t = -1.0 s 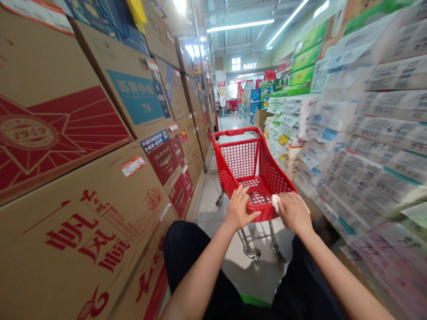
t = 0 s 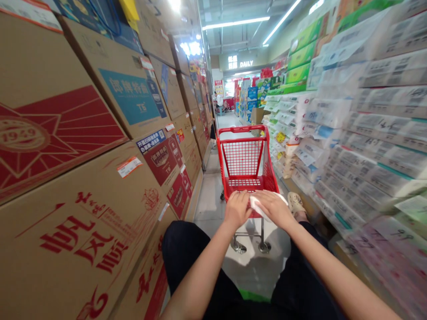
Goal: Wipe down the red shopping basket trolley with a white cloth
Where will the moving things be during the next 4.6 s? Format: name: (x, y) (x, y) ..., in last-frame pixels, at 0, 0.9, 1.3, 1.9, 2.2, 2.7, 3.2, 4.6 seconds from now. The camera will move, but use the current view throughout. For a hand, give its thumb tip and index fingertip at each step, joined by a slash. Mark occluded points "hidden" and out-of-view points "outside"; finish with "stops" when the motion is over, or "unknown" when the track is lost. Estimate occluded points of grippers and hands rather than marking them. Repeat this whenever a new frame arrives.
red shopping basket trolley: (246, 177) (242, 178) (240, 179) stops
white cloth: (258, 205) (266, 200) (260, 201) (260, 197) (263, 196) (259, 204) (258, 204) (251, 208)
left hand: (253, 209)/(253, 196) (254, 212)/(257, 201) (251, 210)/(256, 199) (248, 212)/(254, 203) (248, 214)/(254, 205) (244, 214)/(248, 210) (244, 214)/(249, 209) (248, 212)/(247, 194)
right hand: (259, 204)/(252, 197) (266, 197)/(257, 189) (264, 200)/(257, 189) (260, 192)/(254, 185) (261, 190)/(254, 184) (260, 200)/(252, 191) (261, 204)/(253, 195) (254, 203)/(246, 194)

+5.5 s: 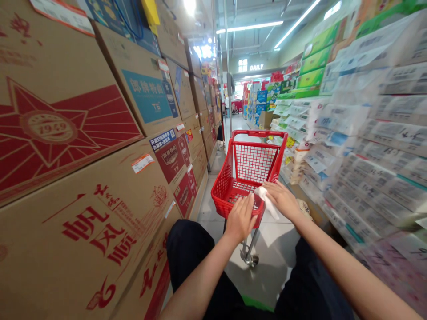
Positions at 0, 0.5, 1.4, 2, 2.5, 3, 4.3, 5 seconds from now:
red shopping basket trolley: (248, 180) (252, 180) (264, 179) (265, 183) (262, 184) stops
white cloth: (266, 199) (255, 204) (269, 198) (284, 186) (283, 184) (277, 189) (268, 201) (277, 193)
left hand: (257, 216)/(256, 196) (249, 216)/(247, 194) (251, 204)/(253, 190) (248, 206)/(258, 193) (246, 206)/(254, 193) (246, 207)/(253, 194) (251, 216)/(259, 201) (252, 211)/(257, 197)
right hand: (265, 195)/(259, 191) (253, 200)/(250, 198) (269, 192)/(263, 186) (284, 185)/(279, 175) (284, 182)/(278, 174) (278, 187)/(273, 177) (274, 200)/(267, 188) (279, 192)/(272, 181)

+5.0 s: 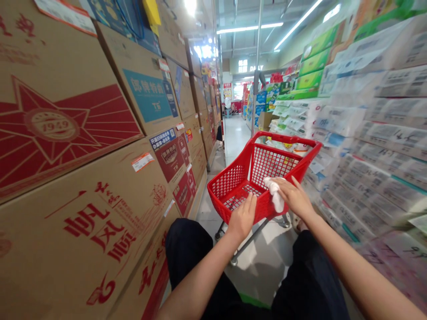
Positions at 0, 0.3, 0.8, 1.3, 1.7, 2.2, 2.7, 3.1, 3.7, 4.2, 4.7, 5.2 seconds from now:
red shopping basket trolley: (259, 182) (259, 181) (261, 181) (260, 181) (262, 181) (257, 182) (252, 181) (248, 181) (248, 178) stops
white cloth: (274, 193) (263, 201) (271, 197) (274, 199) (270, 212) (256, 213) (265, 208) (269, 202) (273, 197) (266, 200) (262, 201) (280, 198)
left hand: (249, 211)/(255, 197) (252, 208)/(258, 192) (257, 220)/(254, 195) (268, 218)/(260, 191) (267, 223)/(264, 193) (252, 219)/(251, 191) (261, 213)/(260, 189) (247, 209)/(250, 196) (243, 206)/(245, 197) (249, 206)/(251, 188) (256, 209)/(257, 188) (260, 211)/(263, 190)
right hand: (276, 192)/(269, 181) (268, 201)/(262, 188) (272, 198)/(267, 186) (277, 200)/(270, 188) (273, 213)/(264, 199) (261, 218)/(252, 204) (266, 213)/(259, 201) (272, 211)/(264, 199) (275, 205)/(269, 193) (270, 205)/(263, 194) (261, 206)/(256, 194) (280, 205)/(277, 192)

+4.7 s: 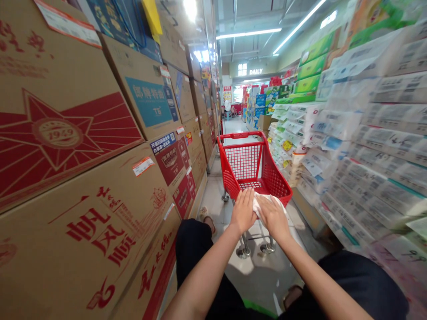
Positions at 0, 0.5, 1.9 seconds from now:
white cloth: (260, 204) (279, 202) (289, 203)
left hand: (255, 213)/(255, 192) (259, 214)/(261, 193) (269, 219)/(274, 198)
right hand: (260, 209)/(254, 198) (278, 209)/(275, 196) (291, 209)/(285, 196)

